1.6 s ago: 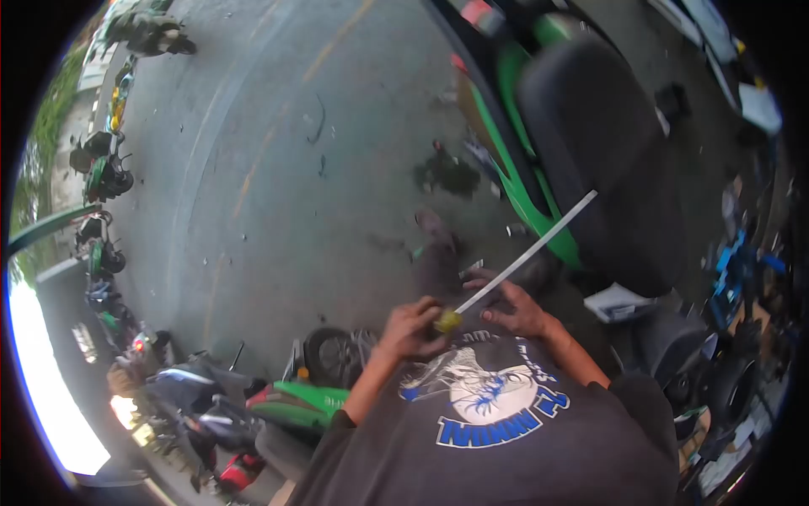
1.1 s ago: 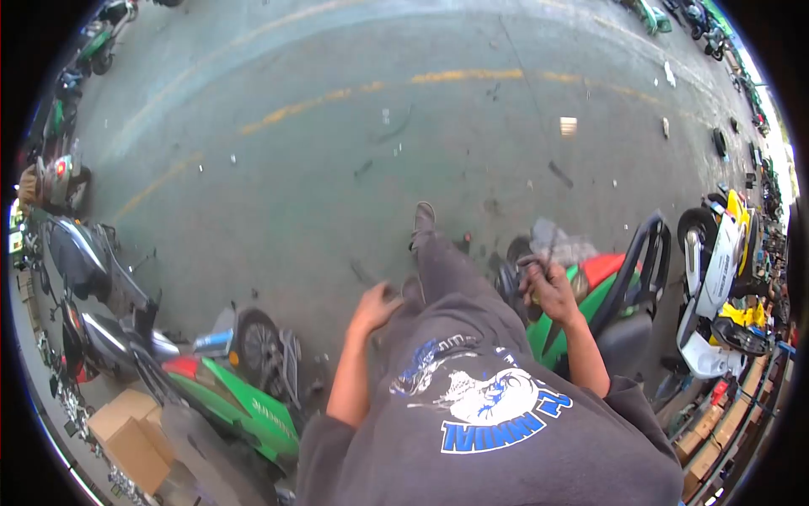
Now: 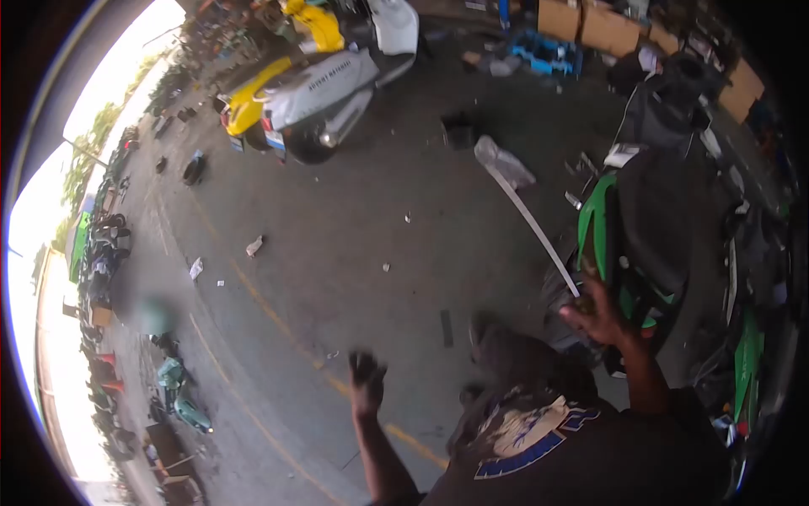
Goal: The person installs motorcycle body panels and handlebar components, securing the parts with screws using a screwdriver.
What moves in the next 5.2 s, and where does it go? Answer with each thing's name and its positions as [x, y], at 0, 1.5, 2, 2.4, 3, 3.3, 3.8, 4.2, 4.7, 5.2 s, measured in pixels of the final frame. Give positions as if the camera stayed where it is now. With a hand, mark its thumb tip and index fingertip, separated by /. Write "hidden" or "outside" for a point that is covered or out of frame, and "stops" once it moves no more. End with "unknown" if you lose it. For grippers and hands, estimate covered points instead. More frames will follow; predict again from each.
long yellow-handled screwdriver: [546, 243] [684, 237] [680, 241] [657, 136] [657, 93] [653, 90] [665, 94] [649, 82] [646, 85] [629, 61]
scooter handlebar with dashboard housing: hidden [669, 82] [669, 82] [680, 90] [682, 87] [666, 71] [674, 68] [675, 68] [691, 84] [699, 91]
left hand: [379, 374]/[374, 358] [598, 196]/[599, 194] [659, 113]/[661, 100] [648, 95]/[653, 79] [656, 64]/[659, 55] [659, 67]/[661, 62] [662, 68]/[667, 67] [664, 64]/[666, 64] stops
right hand: [562, 314]/[572, 278] [662, 213]/[665, 232] [661, 217]/[666, 237] [644, 129]/[648, 140] [650, 95]/[657, 98] [654, 93]/[650, 97] [673, 97]/[662, 102] [653, 88]/[644, 85] [646, 86]/[639, 88] [608, 48]/[615, 54]

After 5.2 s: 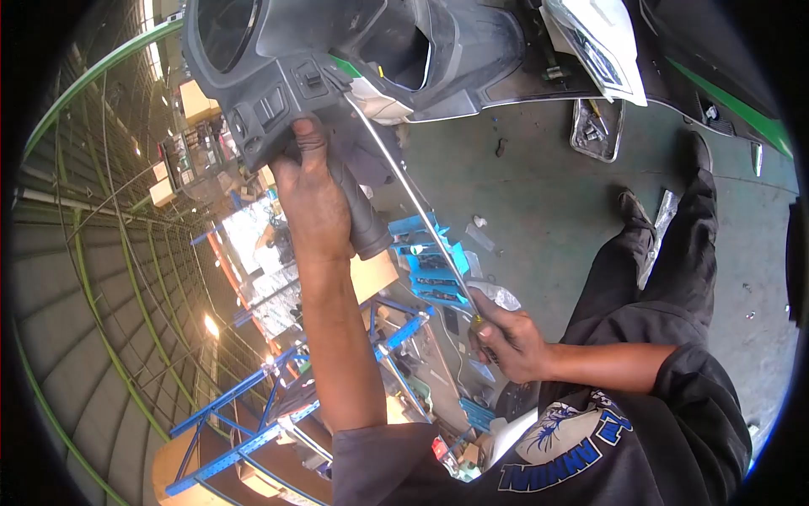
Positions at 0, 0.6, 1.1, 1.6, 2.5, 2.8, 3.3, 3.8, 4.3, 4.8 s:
long yellow-handled screwdriver: [434, 234] [413, 230] hidden hidden outside hidden outside outside outside outside
scooter handlebar with dashboard housing: [259, 32] [264, 21] [280, 10] [277, 10] [314, 65] [305, 26] stops
left hand: [298, 119]/[314, 132] [330, 131]/[290, 125] [357, 139]/[310, 168] [290, 140]/[262, 163] [278, 145]/[240, 164] [288, 112]/[236, 155] [301, 80]/[287, 102] [302, 90]/[291, 108] [304, 93]/[292, 111] [295, 85]/[287, 110]
right hand: [483, 331]/[468, 288] [436, 331]/[433, 311] unknown

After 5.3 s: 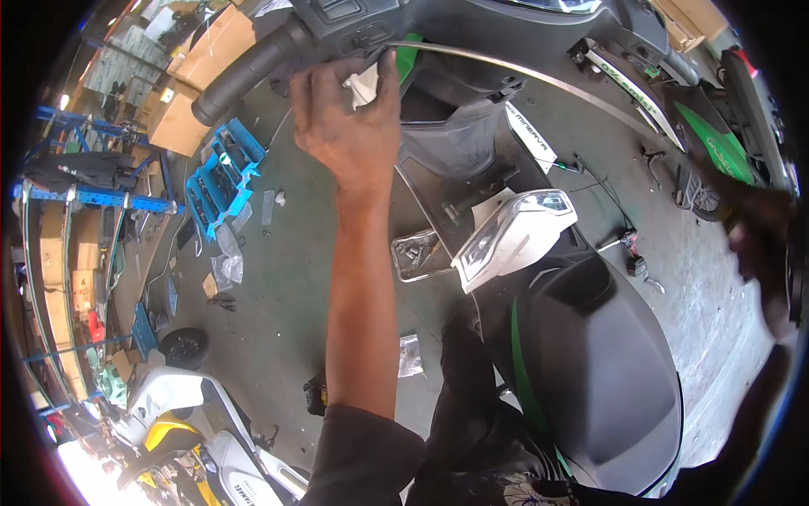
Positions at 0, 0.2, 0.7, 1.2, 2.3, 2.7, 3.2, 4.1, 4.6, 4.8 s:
long yellow-handled screwdriver: [607, 106] [576, 147] [574, 99] [558, 59] [623, 319] [650, 434] [664, 436] [500, 29] [489, 19] [495, 15]
left hand: [393, 58]/[357, 69] [393, 58]/[360, 68] [382, 60]/[354, 69] [369, 72]/[381, 51] [392, 68]/[337, 69] [341, 49]/[332, 56] [342, 67]/[348, 64] [375, 74]/[393, 71] [379, 83]/[404, 69] [385, 79]/[406, 72]
right hand: [721, 227]/[697, 168] [657, 237]/[639, 194] [649, 130]/[630, 116] [618, 70]/[638, 79] [621, 387]/[626, 387] [623, 466]/[622, 468] [626, 462]/[622, 458] [438, 99]/[485, 106] [416, 65]/[426, 85] [417, 71]/[429, 83]

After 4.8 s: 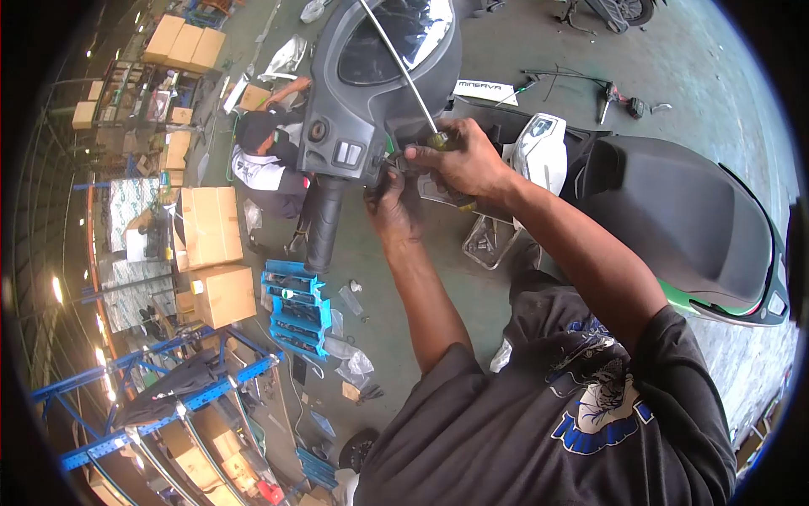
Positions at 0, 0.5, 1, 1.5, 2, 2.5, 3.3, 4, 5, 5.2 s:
long yellow-handled screwdriver: [412, 85] [470, 97] [714, 224] [700, 363] [759, 260] [693, 202] [605, 409] [494, 361] stops
small black handlebar switch: [401, 161] [446, 167] [684, 261] [683, 370] [733, 286] [740, 266] stops
small black handlebar switch: hidden hidden hidden hidden hidden [569, 273] [606, 222] [490, 187] [444, 194] [437, 195]
left hand: [391, 170]/[394, 153] [393, 170]/[387, 156] [386, 181]/[401, 158] [580, 267]/[580, 252] [580, 261]/[578, 246] [578, 276]/[571, 264] [610, 218]/[609, 198] [476, 184]/[474, 170] [423, 202]/[416, 185] [413, 195]/[406, 181]
right hand: [410, 156]/[418, 154] [444, 155]/[451, 157] [686, 260]/[687, 256] [687, 370]/[682, 373] [735, 289]/[736, 290] [707, 251]/[711, 239] [673, 353]/[678, 337] [498, 209]/[495, 183] [447, 213]/[451, 178] [446, 199]/[450, 178]

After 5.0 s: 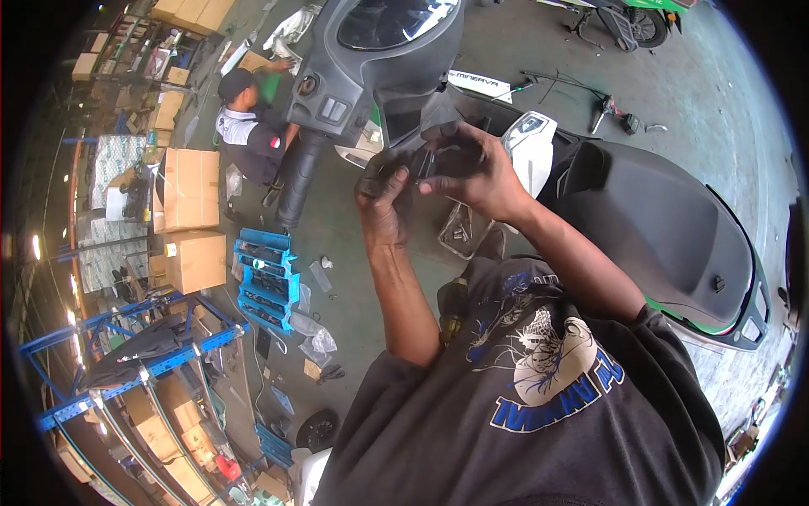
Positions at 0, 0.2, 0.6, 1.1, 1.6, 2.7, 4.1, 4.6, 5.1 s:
long yellow-handled screwdriver: [449, 333] [449, 333] [449, 333] [449, 333] hidden hidden hidden hidden [630, 272]
small black handlebar switch: [423, 162] [417, 163] [391, 147] [386, 143] [386, 141] [368, 131] hidden hidden hidden
left hand: [402, 168]/[398, 152] [393, 161]/[388, 147] [369, 138]/[367, 133] [367, 137]/[365, 131] [391, 153]/[370, 140] [377, 149]/[346, 164] [359, 142]/[286, 151] [360, 128]/[283, 146] [354, 134]/[275, 144]
right hand: [424, 179]/[432, 146] [426, 167]/[432, 148] [399, 140]/[405, 130] [391, 146]/[384, 127] [396, 158]/[379, 131] [373, 135]/[372, 122] [382, 138]/[343, 83] [503, 332]/[490, 329] [658, 274]/[656, 256]

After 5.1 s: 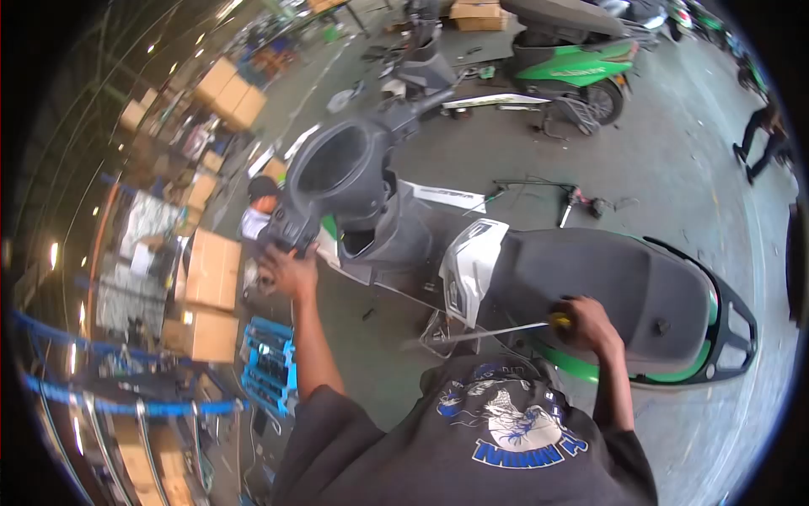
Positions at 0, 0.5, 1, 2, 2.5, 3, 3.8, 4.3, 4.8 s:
long yellow-handled screwdriver: [503, 331] [545, 300] [494, 215] [482, 183] [495, 165] [471, 160] [512, 138] [500, 187] [486, 193]
left hand: [314, 247]/[266, 248] [311, 252]/[267, 246] [299, 228]/[256, 218] [298, 228]/[257, 219] [277, 189]/[253, 186] [437, 115]/[418, 107] [439, 122]/[424, 113] stops
right hand: [558, 333]/[553, 317] [561, 349]/[565, 337] [528, 271]/[526, 253] [520, 249]/[517, 217] [525, 241]/[521, 200] [515, 242]/[514, 209] [571, 147]/[556, 138] [570, 230]/[551, 208] [540, 262]/[532, 236]

